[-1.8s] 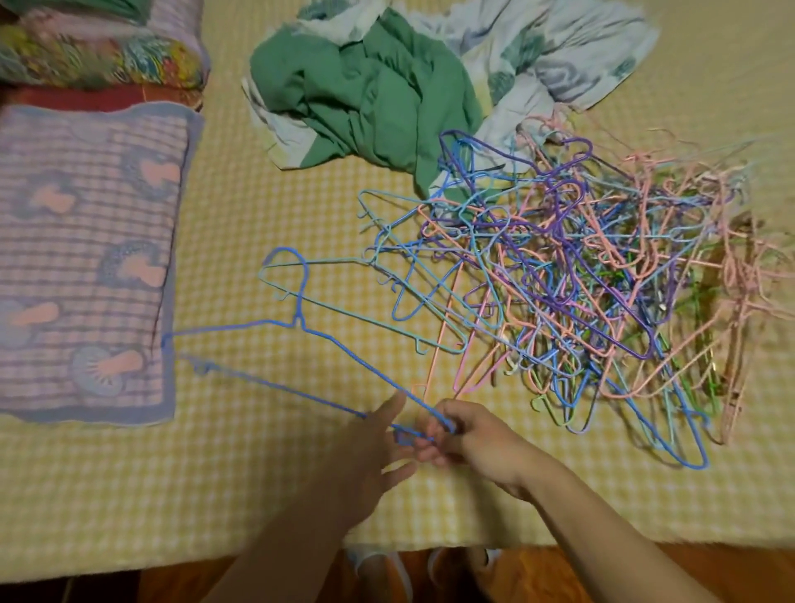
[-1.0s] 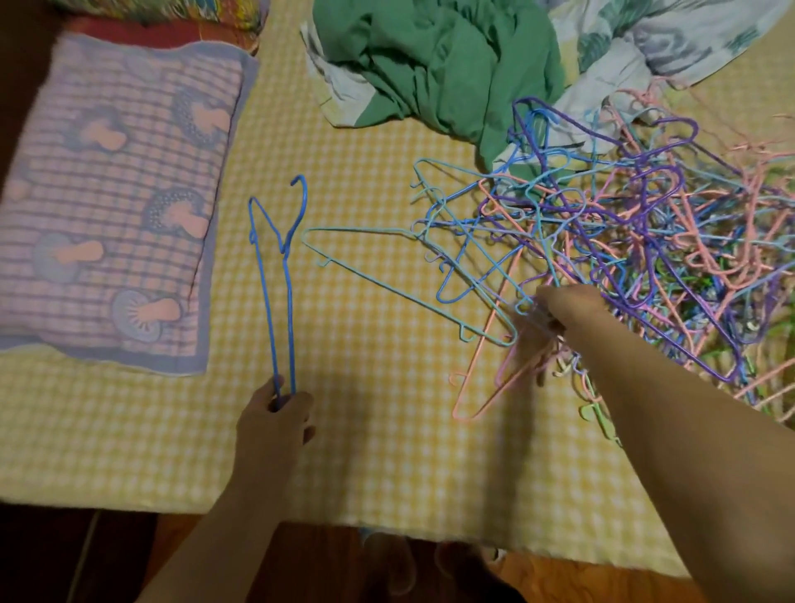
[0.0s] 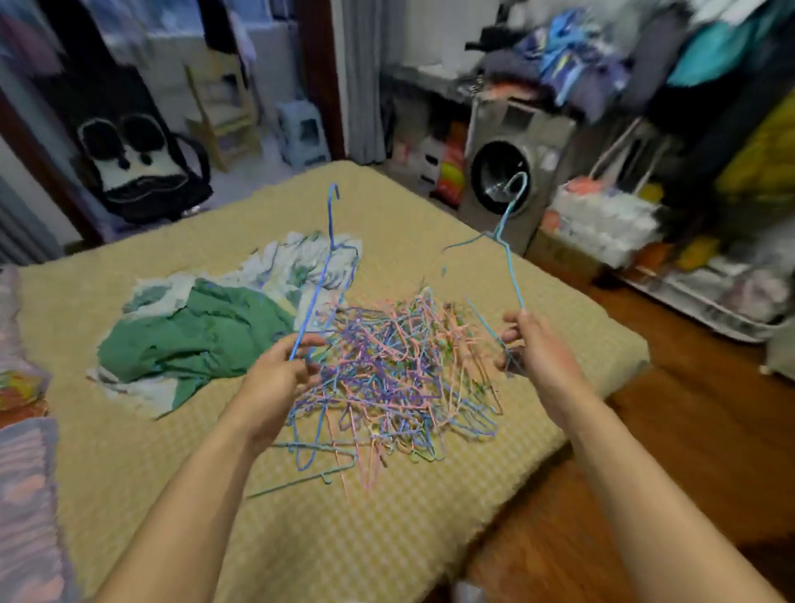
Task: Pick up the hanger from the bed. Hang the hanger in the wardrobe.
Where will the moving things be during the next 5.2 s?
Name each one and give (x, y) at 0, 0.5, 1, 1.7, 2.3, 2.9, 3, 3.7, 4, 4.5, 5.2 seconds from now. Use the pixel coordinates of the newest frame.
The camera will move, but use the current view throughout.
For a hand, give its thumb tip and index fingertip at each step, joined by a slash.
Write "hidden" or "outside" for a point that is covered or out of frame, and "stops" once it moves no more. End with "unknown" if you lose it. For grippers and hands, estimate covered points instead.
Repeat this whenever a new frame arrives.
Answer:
dark blue hanger: (323, 292) outside hidden hidden hidden hidden hidden hidden hidden hidden hidden
left hand: (303, 384)/(327, 350) outside unknown
right hand: (519, 313)/(499, 322) outside unknown

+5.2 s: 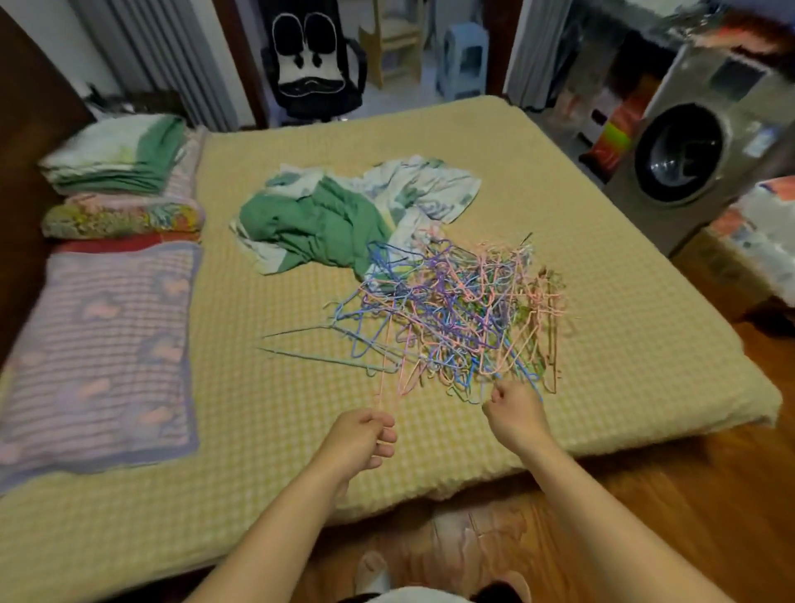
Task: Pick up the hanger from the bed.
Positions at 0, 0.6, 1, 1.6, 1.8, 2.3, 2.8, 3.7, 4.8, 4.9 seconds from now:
teal hanger: (330, 346) (330, 346) (328, 343) (305, 369) (314, 369) (321, 369) (313, 353) (425, 327) hidden hidden
pale lavender-blue hanger: (391, 326) (391, 326) (391, 326) (391, 326) (391, 326) (392, 326) (394, 329) (587, 361) hidden hidden
left hand: (377, 426)/(395, 424) (334, 427)/(343, 425) (331, 436)/(339, 432) (347, 408)/(339, 403) (347, 418)/(336, 413) (354, 412)/(340, 410) (341, 407)/(342, 400) (398, 344)/(421, 324) unknown
right hand: (494, 411)/(504, 409) (400, 376)/(403, 383) (389, 363)/(393, 365) (381, 396)/(375, 392) (454, 350)/(458, 348) (456, 354)/(455, 346) (429, 372)/(428, 357) (594, 420)/(574, 407) unknown

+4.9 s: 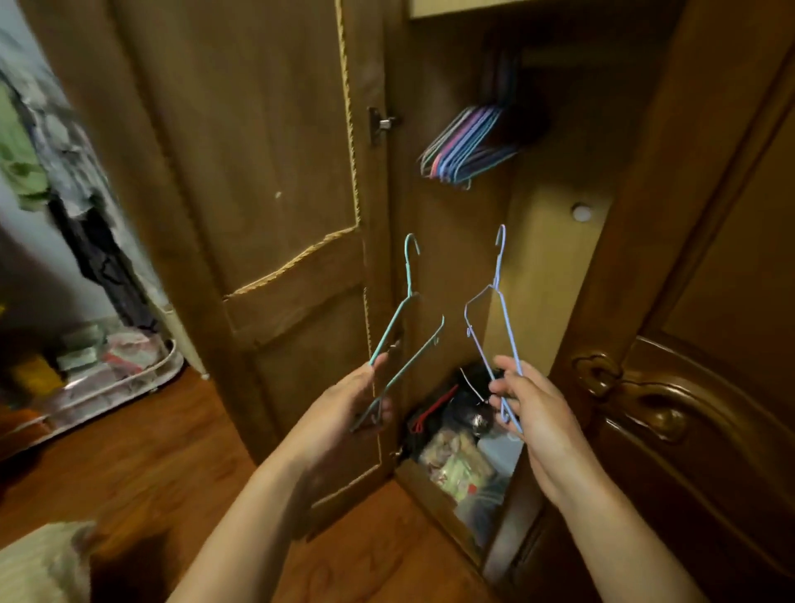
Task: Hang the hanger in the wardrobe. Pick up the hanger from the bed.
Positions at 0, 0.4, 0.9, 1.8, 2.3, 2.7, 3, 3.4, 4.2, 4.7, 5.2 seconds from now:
teal hanger: (404, 342) (425, 234) (488, 116) (478, 137) (478, 137) (478, 137) (478, 137) hidden hidden hidden hidden
pale lavender-blue hanger: (493, 329) (480, 227) (524, 164) (513, 112) (476, 129) (466, 127) (468, 128) hidden hidden hidden hidden
left hand: (375, 363)/(389, 358) (394, 245)/(410, 245) (477, 121)/(494, 121) (447, 158)/(453, 151) (421, 158)/(432, 148) (413, 163)/(425, 154) (391, 195)/(403, 195) (220, 416)/(233, 411) unknown
right hand: (504, 371)/(489, 358) (497, 268)/(486, 259) (531, 205)/(522, 196) (514, 140)/(511, 134) (467, 142)/(482, 147) (454, 151)/(471, 144) (409, 190)/(405, 193) (265, 370)/(262, 384) outside outside outside

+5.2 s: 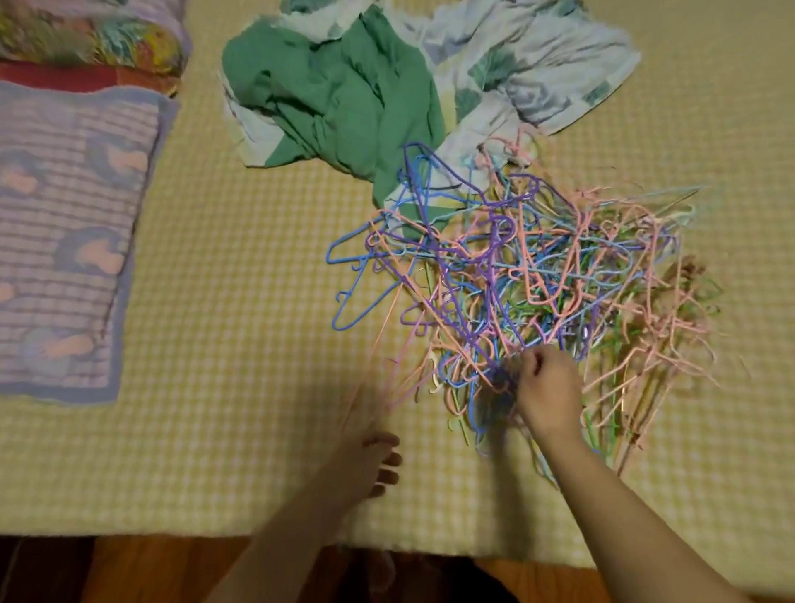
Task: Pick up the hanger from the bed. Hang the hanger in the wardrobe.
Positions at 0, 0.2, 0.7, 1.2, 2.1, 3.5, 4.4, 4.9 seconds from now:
purple hanger: (491, 305) (490, 305) (458, 278) (324, 317) (216, 390) (658, 508) hidden hidden
purple hanger: (441, 211) (441, 211) (441, 211) (441, 211) (421, 249) hidden hidden hidden
left hand: (386, 448)/(399, 445) (379, 440)/(391, 438) (375, 454)/(390, 451) (357, 366)/(365, 381) (227, 446)/(236, 436) outside unknown
right hand: (532, 360)/(526, 369) (521, 365)/(527, 366) (513, 340)/(495, 353) (343, 433)/(337, 405) (422, 302)/(415, 300) outside unknown

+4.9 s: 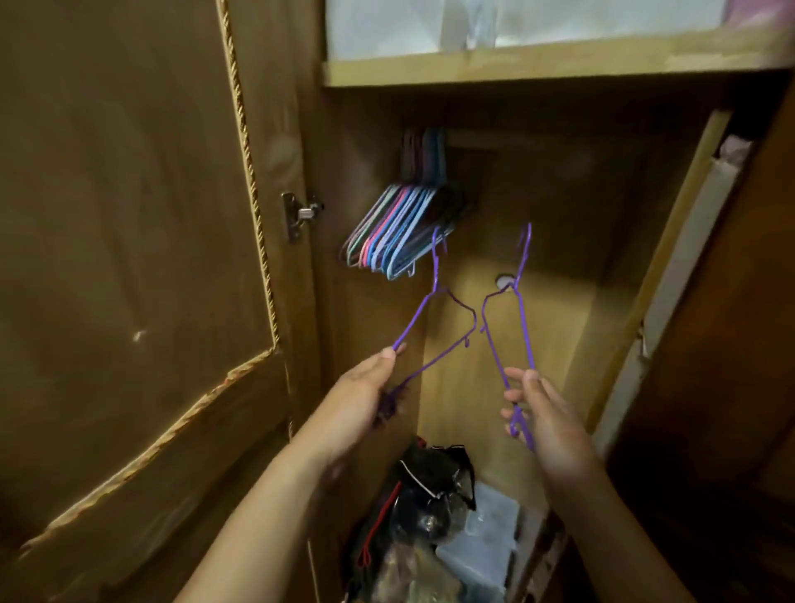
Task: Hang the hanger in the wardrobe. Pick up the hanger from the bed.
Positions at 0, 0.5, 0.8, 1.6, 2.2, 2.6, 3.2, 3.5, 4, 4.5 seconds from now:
purple hanger: (431, 333) (427, 202) (424, 202) (413, 210) (413, 210) (413, 210) hidden hidden hidden hidden
purple hanger: (509, 336) (512, 258) (505, 250) (468, 203) (425, 215) (425, 208) hidden hidden hidden hidden
left hand: (389, 346)/(409, 344) (426, 213)/(433, 214) (426, 201)/(427, 210) (379, 239)/(382, 229) (367, 246)/(371, 224) (349, 263)/(356, 255) outside unknown
right hand: (524, 373)/(499, 372) (517, 275)/(498, 281) (510, 266)/(492, 275) (465, 211)/(461, 231) (399, 231)/(420, 236) (377, 233)/(379, 236) outside unknown

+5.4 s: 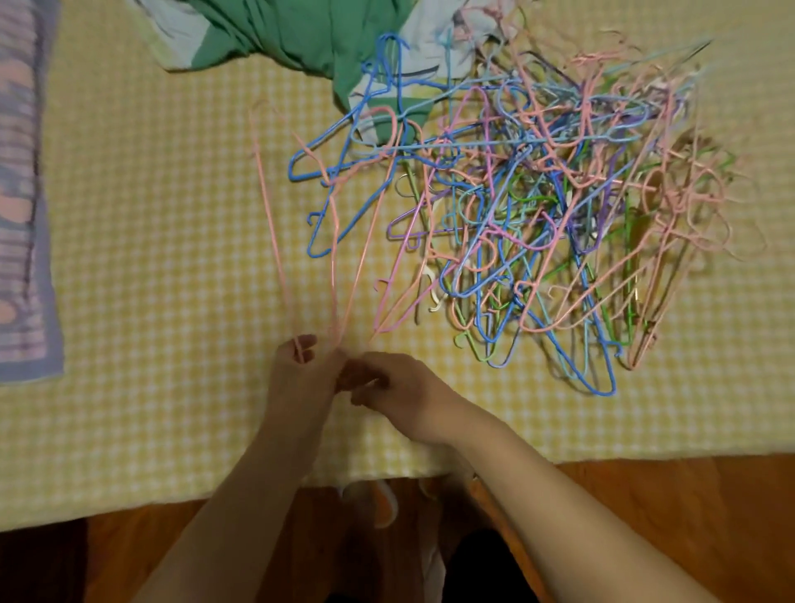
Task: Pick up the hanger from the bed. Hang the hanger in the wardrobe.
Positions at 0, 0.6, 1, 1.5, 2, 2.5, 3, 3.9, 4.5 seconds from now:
pink hanger: (302, 236) (301, 246) (297, 207) (378, 181) (506, 260) outside outside hidden hidden
pink hanger: (556, 109) (540, 83) (570, 139) (707, 131) outside hidden hidden hidden hidden
left hand: (353, 344)/(324, 338) (353, 343)/(324, 331) (389, 337)/(334, 320) (417, 275)/(448, 235) (464, 354)/(540, 399) unknown
right hand: (361, 391)/(341, 383) (550, 133)/(546, 121) (630, 251)/(645, 222) outside unknown

